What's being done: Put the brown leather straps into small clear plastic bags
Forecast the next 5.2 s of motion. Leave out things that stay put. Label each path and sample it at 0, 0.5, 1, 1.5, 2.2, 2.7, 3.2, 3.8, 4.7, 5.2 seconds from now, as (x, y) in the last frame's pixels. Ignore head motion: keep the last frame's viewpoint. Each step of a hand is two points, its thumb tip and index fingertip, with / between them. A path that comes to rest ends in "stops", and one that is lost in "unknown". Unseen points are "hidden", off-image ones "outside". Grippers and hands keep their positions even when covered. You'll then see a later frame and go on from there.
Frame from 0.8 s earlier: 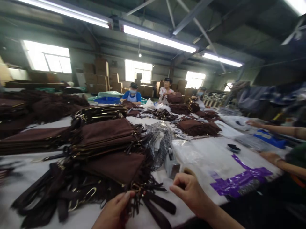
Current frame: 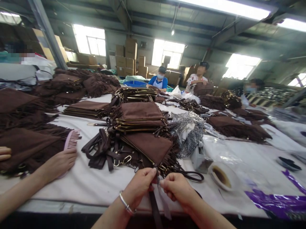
brown leather strap with gold clasps: (153, 202) (155, 207) (154, 202) (153, 200) (153, 197) (153, 198) (152, 197) (151, 195) (152, 188) hidden
small clear plastic bag: (163, 194) (156, 188) (152, 181) (153, 175) (152, 177) (152, 177) (152, 167) (152, 169) (154, 166) hidden
left hand: (159, 170)/(158, 178) (157, 176)/(156, 186) (151, 172)/(150, 179) (155, 167)/(154, 175) (158, 170)/(155, 174) (159, 165)/(156, 171) (156, 167)/(156, 173) (156, 166)/(154, 175) (157, 165)/(155, 175) unknown
right hand: (160, 182)/(165, 186) (155, 171)/(157, 178) (154, 172)/(157, 183) (149, 181)/(157, 186) (157, 171)/(158, 178) (162, 167)/(158, 167) (156, 165)/(156, 167) (155, 168)/(156, 170) (219, 152)/(215, 155) (211, 156)/(210, 158)

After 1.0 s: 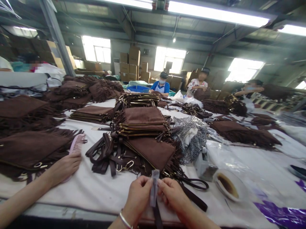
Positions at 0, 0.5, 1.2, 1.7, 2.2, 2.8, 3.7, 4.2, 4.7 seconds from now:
brown leather strap with gold clasps: (156, 210) (156, 208) (156, 205) (155, 206) (154, 205) (153, 203) (155, 196) hidden hidden
small clear plastic bag: (154, 188) (155, 181) (155, 184) (155, 184) (154, 173) (155, 175) (157, 172) hidden hidden
left hand: (154, 178)/(153, 185) (157, 173)/(156, 181) (161, 176)/(158, 180) (162, 171)/(159, 177) (159, 174)/(159, 179) (158, 173)/(156, 181) (160, 171)/(158, 181) unknown
right hand: (157, 179)/(159, 190) (152, 187)/(160, 193) (160, 177)/(161, 185) (165, 173)/(161, 174) (159, 171)/(159, 173) (158, 175)/(159, 176) (223, 159)/(220, 162) (215, 162)/(215, 165) (217, 175)/(215, 180)

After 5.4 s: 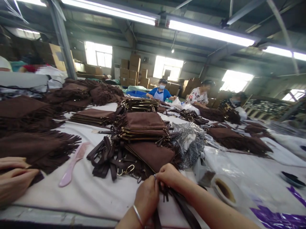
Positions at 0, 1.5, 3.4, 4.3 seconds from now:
right hand: (159, 177)/(158, 183) (161, 185)/(158, 187) (154, 182)/(159, 188) unknown

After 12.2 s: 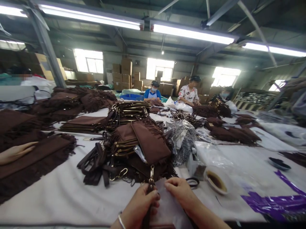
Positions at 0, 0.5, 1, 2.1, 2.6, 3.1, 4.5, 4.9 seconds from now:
brown leather strap with gold clasps: (149, 204) (156, 192) (155, 178) (165, 197) (163, 196) (169, 197) (165, 193) (166, 193)
small clear plastic bag: (166, 200) (172, 211) (174, 212) (175, 220) (173, 211) (167, 193) (164, 188) (163, 185)
left hand: (160, 191)/(159, 190) (155, 182)/(156, 186) (156, 174)/(156, 174) (166, 192)/(166, 192) (151, 165)/(153, 170) (157, 173)/(156, 174) (155, 170)/(157, 169) (156, 166)/(157, 173)
right hand: (164, 184)/(164, 190) (166, 197)/(168, 201) (170, 200)/(169, 201) (165, 195)/(164, 196) (166, 192)/(165, 200) (160, 172)/(158, 178) (159, 169)/(157, 174) (158, 163)/(157, 169)

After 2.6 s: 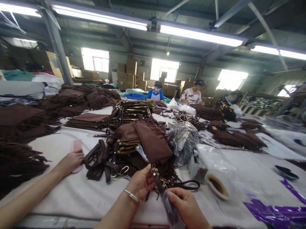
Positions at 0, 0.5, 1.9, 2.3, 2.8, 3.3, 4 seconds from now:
brown leather strap with gold clasps: (164, 196) (169, 197) (165, 193) (166, 192) (161, 190) (158, 195) (162, 191)
small clear plastic bag: (172, 211) (167, 193) (164, 188) (163, 184) (159, 181) (156, 179) (157, 172)
left hand: (152, 165)/(154, 169) (158, 172)/(157, 174) (156, 169)/(158, 169) (157, 165)/(158, 173) (152, 162)/(155, 167) (151, 161)/(153, 165) (156, 167)/(157, 175)
right hand: (166, 192)/(165, 199) (161, 171)/(159, 177) (160, 169)/(158, 173) (159, 163)/(158, 169) (156, 163)/(158, 167) (153, 185)/(154, 189) (155, 172)/(157, 178)

